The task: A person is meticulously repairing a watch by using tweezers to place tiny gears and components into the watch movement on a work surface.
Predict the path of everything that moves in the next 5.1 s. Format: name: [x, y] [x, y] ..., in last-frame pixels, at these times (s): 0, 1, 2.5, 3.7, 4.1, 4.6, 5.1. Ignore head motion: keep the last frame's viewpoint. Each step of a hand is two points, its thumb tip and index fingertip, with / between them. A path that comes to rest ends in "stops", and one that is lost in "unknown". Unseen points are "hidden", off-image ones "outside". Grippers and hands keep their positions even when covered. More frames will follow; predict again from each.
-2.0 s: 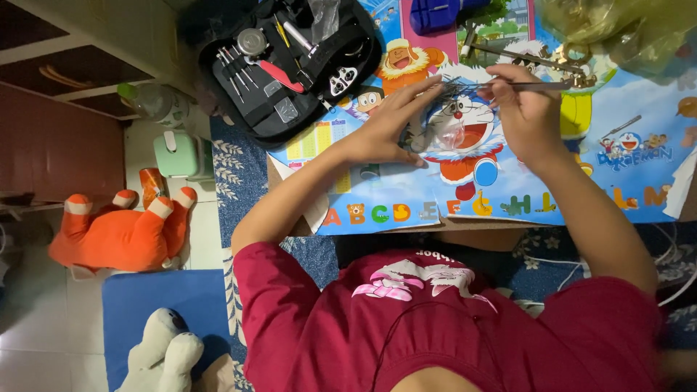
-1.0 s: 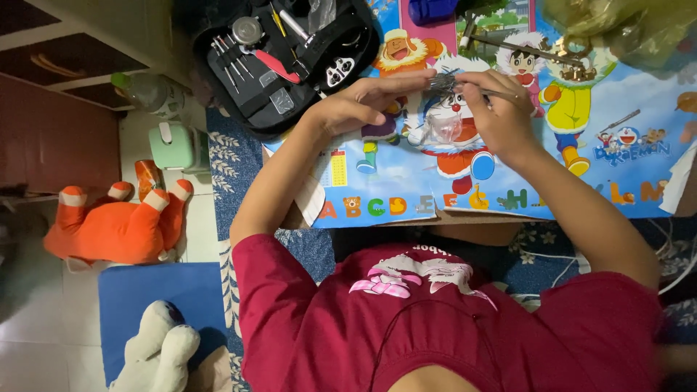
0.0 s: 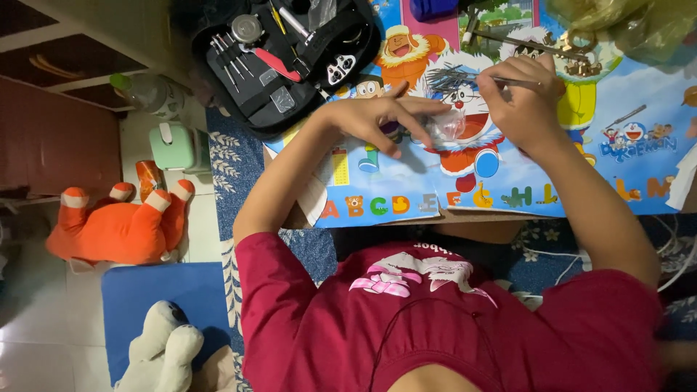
metal tweezers: [510, 82] [497, 92] [530, 77] hidden hidden hidden hidden
small clear plastic bag: [446, 124] [442, 100] [453, 102] [441, 122] [449, 120] [442, 123] [434, 130]
left hand: [394, 159]/[431, 149] [405, 134]/[437, 107] [419, 152]/[445, 114] [418, 142]/[412, 136] [427, 150]/[451, 113] [429, 127]/[435, 111] [428, 137]/[432, 112]
right hand: [485, 75]/[485, 89] [471, 91]/[482, 99] [513, 74]/[505, 104] [514, 84]/[488, 91] [484, 126]/[467, 128] [472, 116]/[451, 102] [447, 124]/[442, 117]

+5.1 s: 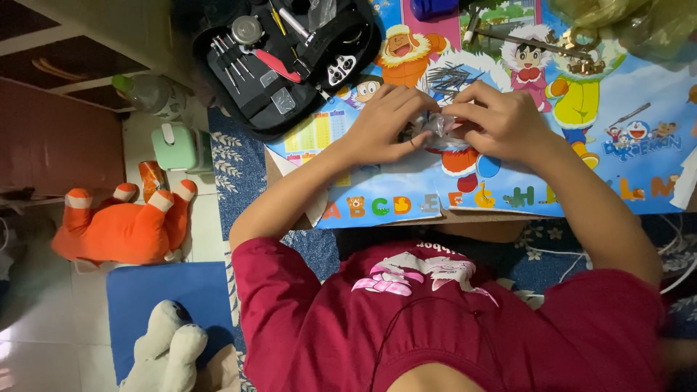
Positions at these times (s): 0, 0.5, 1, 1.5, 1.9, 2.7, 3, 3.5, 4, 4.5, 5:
left hand: [433, 136]/[437, 111] [431, 131]/[439, 124] [435, 147]/[431, 141] [433, 156]/[437, 128] [434, 153]/[431, 97] [435, 158]/[445, 88] [434, 155]/[441, 87] [435, 152]/[441, 86] [436, 152]/[438, 77] [433, 142]/[435, 80] [433, 142]/[436, 81]
right hand: [452, 123]/[447, 116] [449, 123]/[441, 120] [444, 148]/[446, 145] [443, 142]/[444, 141] [446, 135]/[440, 137] [444, 136]/[444, 139] [450, 142]/[446, 134] [452, 141]/[435, 128] [457, 132]/[448, 107] [487, 106]/[485, 120] [477, 103]/[477, 112]

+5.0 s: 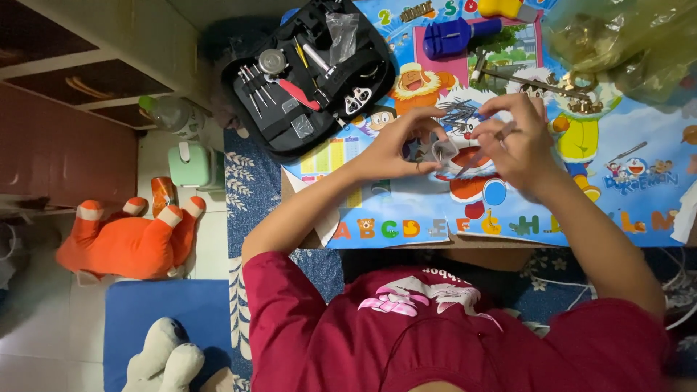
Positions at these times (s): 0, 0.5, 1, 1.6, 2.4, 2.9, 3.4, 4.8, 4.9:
metal tweezers: [487, 148] [495, 157] [483, 158] [492, 150] [515, 127] [508, 130] [508, 131] [522, 129] [520, 130]
right hand: [483, 135]/[482, 143] [493, 141]/[488, 140] [462, 148]/[483, 156] [463, 150]/[489, 157] [488, 121]/[495, 131] [478, 126]/[488, 135] [477, 127]/[490, 135] [497, 135]/[482, 149] [495, 138]/[480, 150]

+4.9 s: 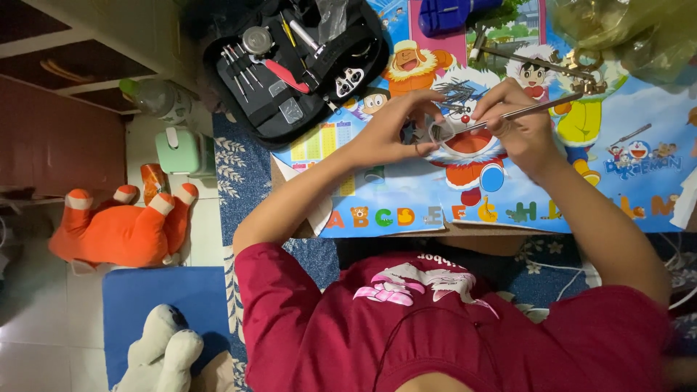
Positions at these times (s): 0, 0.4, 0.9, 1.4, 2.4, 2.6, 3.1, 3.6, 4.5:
metal tweezers: [518, 112] [513, 112] [539, 91] [527, 98] [520, 108] [516, 106] [518, 100] [510, 99] [512, 100]
right hand: [493, 121]/[477, 133] [484, 117]/[477, 134] [502, 90]/[509, 108] [493, 98]/[505, 109] [494, 109]/[483, 138] [491, 110]/[480, 137] [485, 95]/[484, 110] [476, 98]/[481, 108] [479, 98]/[482, 100]

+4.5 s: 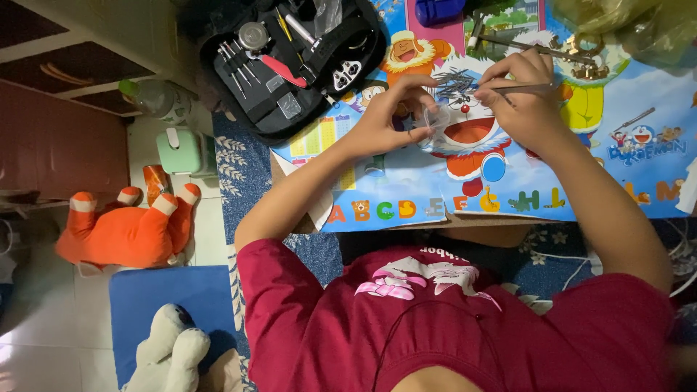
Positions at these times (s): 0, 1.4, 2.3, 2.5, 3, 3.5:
metal tweezers: [510, 89] [501, 106] [509, 94] stops
left hand: [432, 129]/[435, 86] [434, 143]/[443, 99] [431, 127]/[432, 85] [431, 126]/[433, 85] stops
right hand: [476, 88]/[479, 90] [471, 112]/[457, 123] [473, 99]/[476, 102] [473, 99]/[476, 103] [477, 92]/[480, 100] [477, 92]/[479, 103]

